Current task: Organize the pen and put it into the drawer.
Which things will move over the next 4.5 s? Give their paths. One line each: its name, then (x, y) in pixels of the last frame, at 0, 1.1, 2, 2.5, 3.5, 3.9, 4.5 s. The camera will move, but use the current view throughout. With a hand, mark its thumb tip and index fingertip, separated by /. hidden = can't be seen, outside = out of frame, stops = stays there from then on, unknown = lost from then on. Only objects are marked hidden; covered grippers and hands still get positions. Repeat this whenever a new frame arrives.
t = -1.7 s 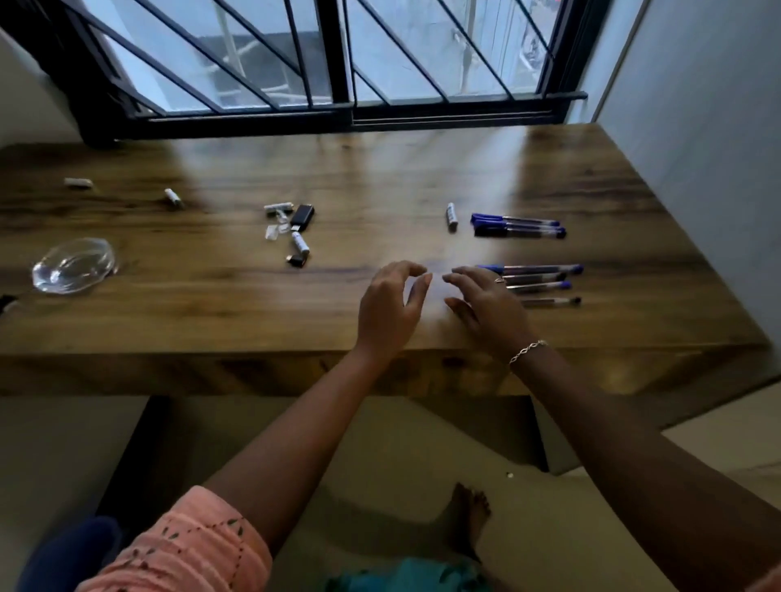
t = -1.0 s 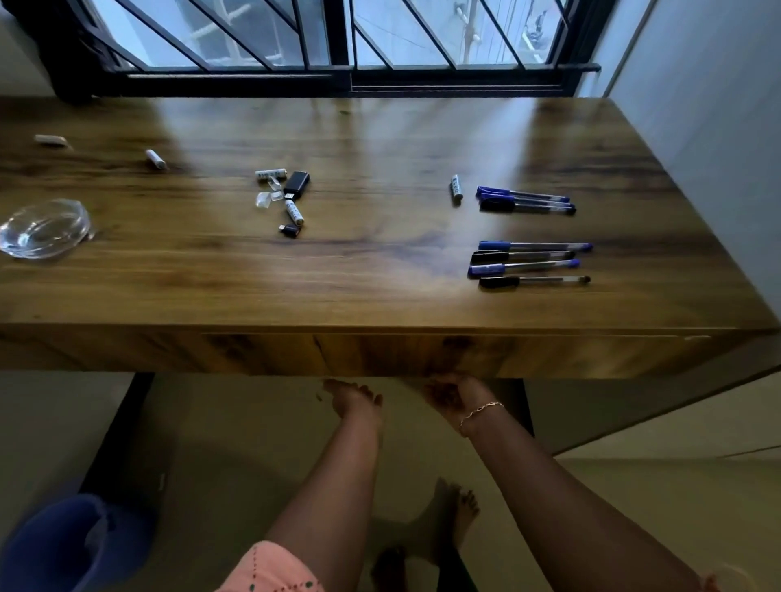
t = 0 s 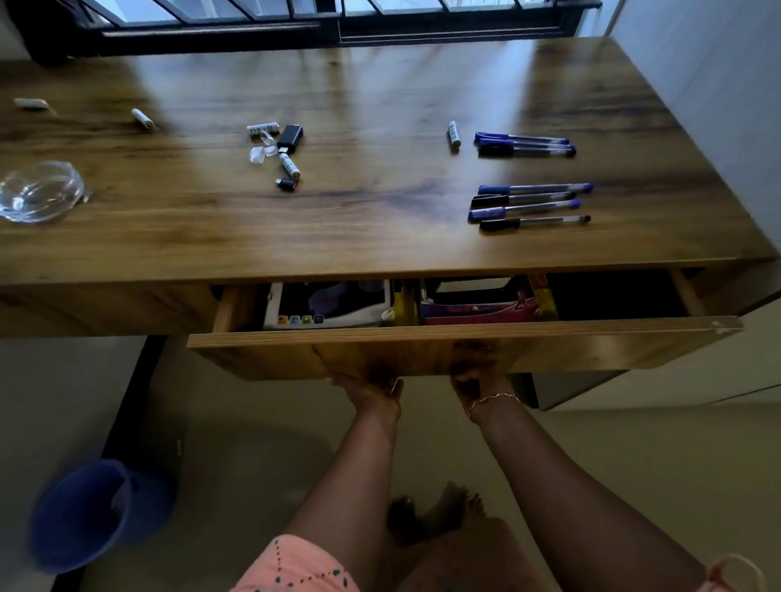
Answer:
wooden drawer: (458, 332) (464, 382) (456, 413) stops
bunch of four blue and black pens: (528, 206) (528, 206) (528, 206) (528, 206) (521, 202) (520, 204) (602, 200)
left hand: (329, 373)/(365, 360) (331, 540)/(364, 494) (398, 382)/(357, 345) (481, 266)/(460, 220) (530, 226)/(474, 181) (525, 230)/(474, 179) (608, 184)/(586, 140)
right hand: (457, 384)/(463, 360) (486, 556)/(481, 524) (497, 506)/(479, 480) (580, 307)/(582, 267) (519, 219)/(518, 176) (519, 201)/(512, 184) (594, 229)/(585, 206)

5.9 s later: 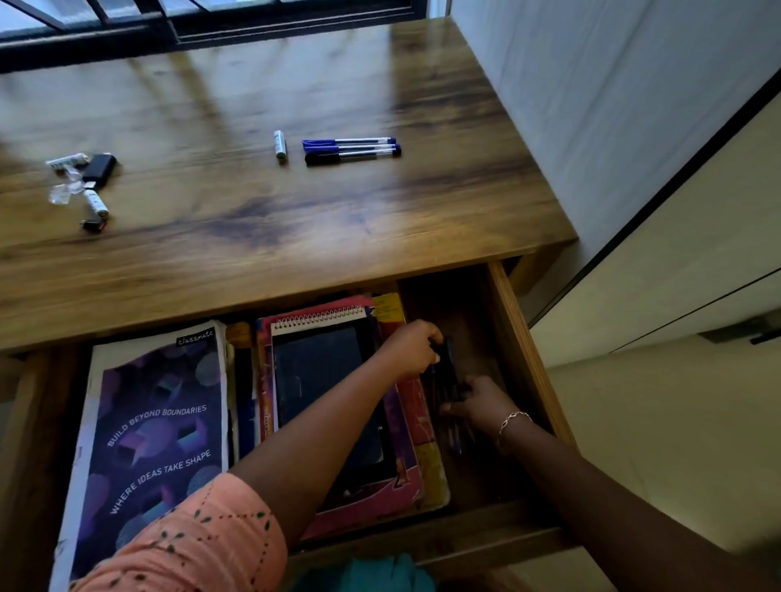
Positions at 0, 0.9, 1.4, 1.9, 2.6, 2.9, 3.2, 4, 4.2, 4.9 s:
bunch of four blue and black pens: (449, 393) (453, 402) (453, 417) (456, 434) stops
left hand: (436, 357)/(439, 336) (425, 360)/(441, 340) (431, 374)/(435, 364) (430, 373)/(441, 366) (423, 373)/(442, 357) (426, 377)/(441, 364) (430, 339)/(445, 330) (341, 214)/(318, 173) (344, 218)/(309, 172) (343, 214)/(305, 173)
right hand: (441, 406)/(444, 389) (453, 403)/(462, 367) (457, 423)/(458, 378) (473, 408)/(456, 375) (469, 399)/(457, 368) (470, 413)/(460, 378) (466, 376)/(454, 344) (375, 165)/(364, 151) (359, 158)/(347, 136) (370, 167)/(363, 159)

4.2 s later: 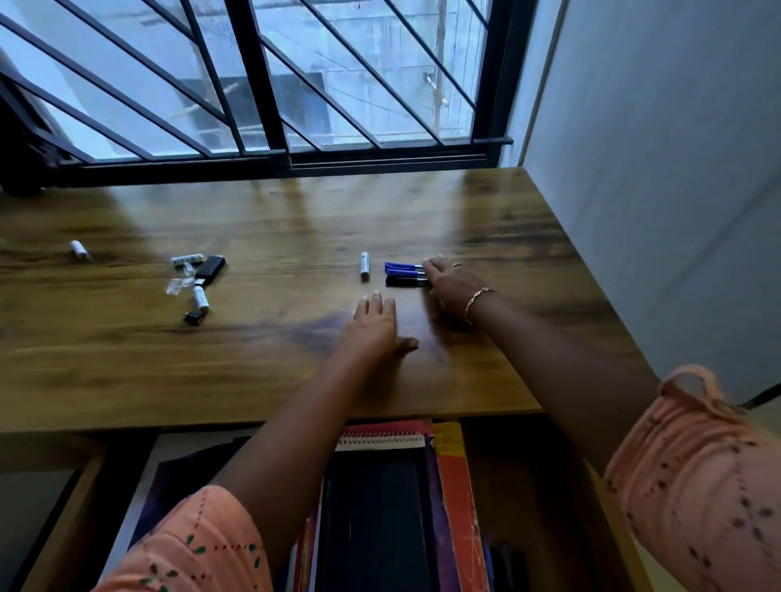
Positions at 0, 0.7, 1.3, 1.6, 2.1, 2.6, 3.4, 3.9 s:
small bunch of blue and black pens: (422, 273) (429, 284) (556, 551) (560, 574) outside outside outside outside
left hand: (415, 339)/(387, 291) (415, 335)/(384, 292) (532, 456)/(527, 433) (545, 537)/(542, 491) (551, 546)/(558, 548) (539, 539)/(550, 549) (432, 488)/(430, 482) outside
right hand: (435, 284)/(426, 262) (446, 295)/(438, 286) (549, 551)/(533, 544) outside/(546, 583) outside outside (473, 583)/(453, 548) outside

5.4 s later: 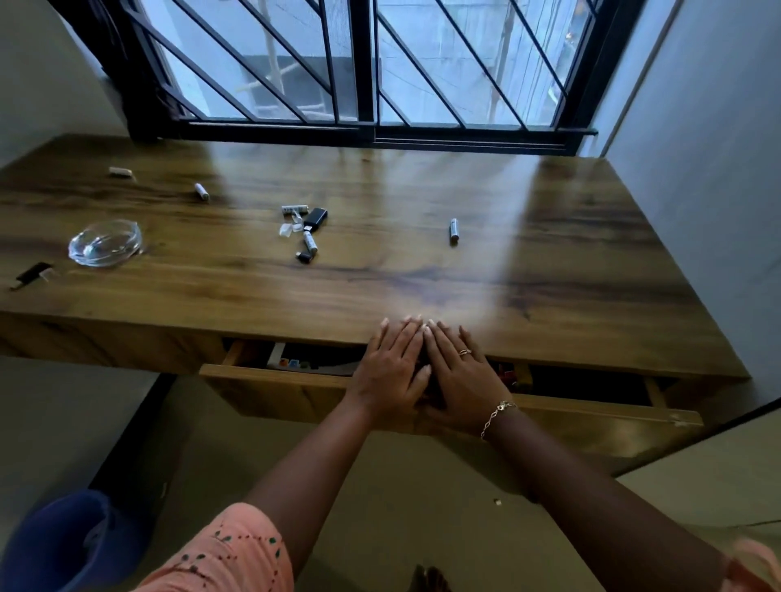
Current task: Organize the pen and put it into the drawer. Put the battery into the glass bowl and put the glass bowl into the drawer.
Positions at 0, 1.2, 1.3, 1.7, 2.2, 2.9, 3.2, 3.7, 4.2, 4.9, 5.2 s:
wooden drawer: (442, 397) (452, 381) (452, 381) hidden hidden hidden hidden hidden hidden hidden hidden
white battery: (310, 243) (310, 243) (310, 243) (310, 243) (310, 243) (318, 238) (306, 221) (286, 194) (264, 162) (148, 213) (94, 238)
white battery: (454, 229) (454, 229) (454, 229) (454, 229) (454, 229) (454, 229) (454, 229) (468, 230) (268, 179) (96, 247) (104, 245)
left hand: (433, 364)/(423, 324) (394, 344)/(395, 303) (385, 345)/(384, 303) (273, 288)/(271, 256) (209, 267)/(202, 235) (252, 235)/(251, 204) (273, 224)/(274, 193) (274, 217)/(275, 189) (192, 200)/(191, 180) (94, 214)/(101, 217) (103, 222)/(109, 224)
right hand: (416, 394)/(436, 339) (395, 346)/(391, 292) (382, 335)/(381, 280) (281, 284)/(277, 240) (244, 268)/(240, 236) (316, 232)/(324, 226) (394, 203)/(396, 201) (466, 233)/(475, 234) (267, 173)/(258, 162) (94, 247)/(90, 239) (114, 206)/(111, 202)

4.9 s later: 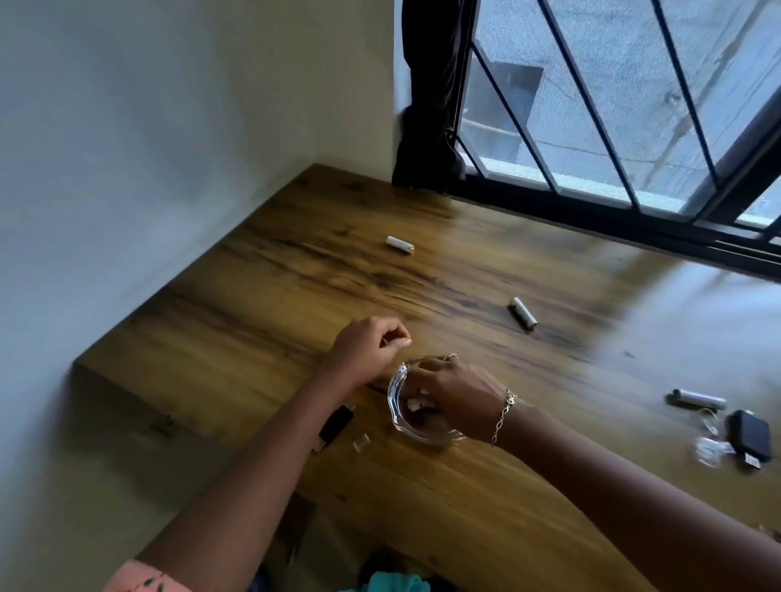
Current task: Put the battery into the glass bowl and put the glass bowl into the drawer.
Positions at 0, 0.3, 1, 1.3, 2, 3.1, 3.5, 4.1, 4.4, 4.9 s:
white battery: (518, 390) (428, 401) stops
white battery: (417, 403) (437, 413) stops
white battery: (522, 314) (522, 314) (506, 304) (425, 387) stops
white battery: (698, 399) (698, 399) (698, 399) (698, 399) (698, 399) (442, 373) (454, 390) (454, 390) (454, 390) hidden
white battery: (400, 245) (400, 245) (400, 245) (400, 245) (400, 245) (400, 245) (400, 245) (410, 298) (416, 332) (415, 396)
left hand: (408, 338)/(408, 337) (417, 351)/(416, 349) (420, 358)/(416, 360) (417, 356)/(414, 358) (415, 359)/(411, 357) (423, 340)/(410, 351) (424, 335)/(408, 350) (422, 329)/(405, 346) (409, 331)/(403, 347) (411, 350)/(411, 355)
right hand: (411, 398)/(398, 375) (448, 342)/(438, 330) (507, 305)/(496, 291) (432, 386)/(408, 376) (522, 364)/(511, 350) (432, 365)/(426, 355) (421, 259)/(415, 260) (412, 258)/(405, 256) (421, 330)/(408, 323) (427, 403)/(411, 398)

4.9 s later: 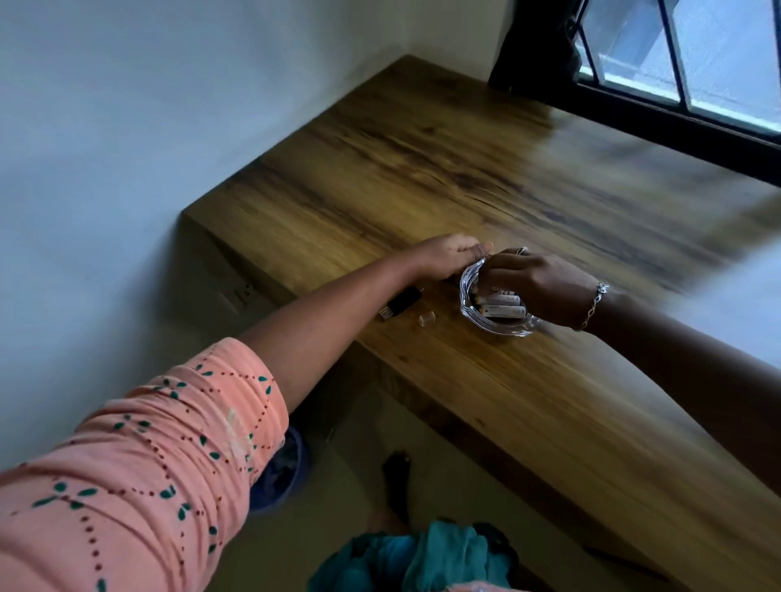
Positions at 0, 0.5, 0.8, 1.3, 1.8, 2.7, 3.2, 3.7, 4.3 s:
white battery: hidden hidden hidden (260, 467) (302, 451) (334, 440) (259, 419) (211, 321) (499, 292)
left hand: (488, 245)/(484, 256) (465, 244)/(464, 247) (314, 247)/(326, 252) (215, 376)/(219, 378) (309, 440)/(305, 429) (297, 442)/(296, 431) (230, 440)/(222, 423) (175, 304)/(174, 274) (444, 311)/(437, 267)
right hand: (496, 297)/(481, 289) (523, 279)/(500, 260) (480, 331)/(459, 304) (339, 435)/(323, 422) (338, 449)/(333, 444) (336, 434)/(335, 427) (251, 423)/(258, 417) (216, 311)/(229, 292) (512, 298)/(505, 286)

